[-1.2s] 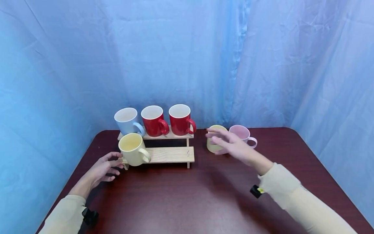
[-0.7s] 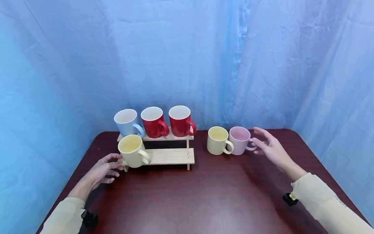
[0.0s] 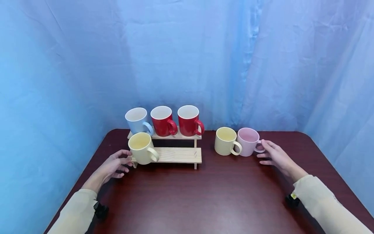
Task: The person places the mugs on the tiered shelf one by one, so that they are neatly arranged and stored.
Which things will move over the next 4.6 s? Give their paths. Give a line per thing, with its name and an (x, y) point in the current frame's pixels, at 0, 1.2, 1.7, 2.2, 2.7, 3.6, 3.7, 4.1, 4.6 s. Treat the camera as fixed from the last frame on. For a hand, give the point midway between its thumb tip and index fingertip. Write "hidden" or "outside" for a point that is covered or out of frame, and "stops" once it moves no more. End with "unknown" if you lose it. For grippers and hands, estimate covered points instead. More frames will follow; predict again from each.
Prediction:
pink mug: (248, 142) (247, 143) (252, 138) (260, 133) (230, 142) (175, 147) (171, 148) (167, 147) (164, 148)
right hand: (261, 142) (260, 146) (262, 143) (273, 147) (247, 151) (190, 156) (187, 156) (181, 155) (178, 153)

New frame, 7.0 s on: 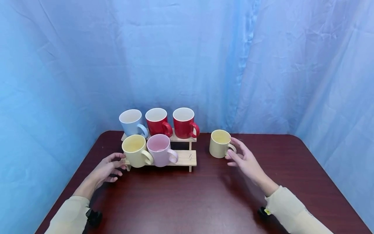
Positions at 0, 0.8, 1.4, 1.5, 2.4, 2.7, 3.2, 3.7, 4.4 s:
pale yellow mug: (220, 144) (219, 143) (220, 143) (220, 143) (217, 150) (206, 152) (188, 149) (186, 151) (186, 151)
right hand: (231, 144) (231, 147) (230, 147) (231, 147) (233, 158) (223, 158) (206, 155) (202, 155) (202, 155)

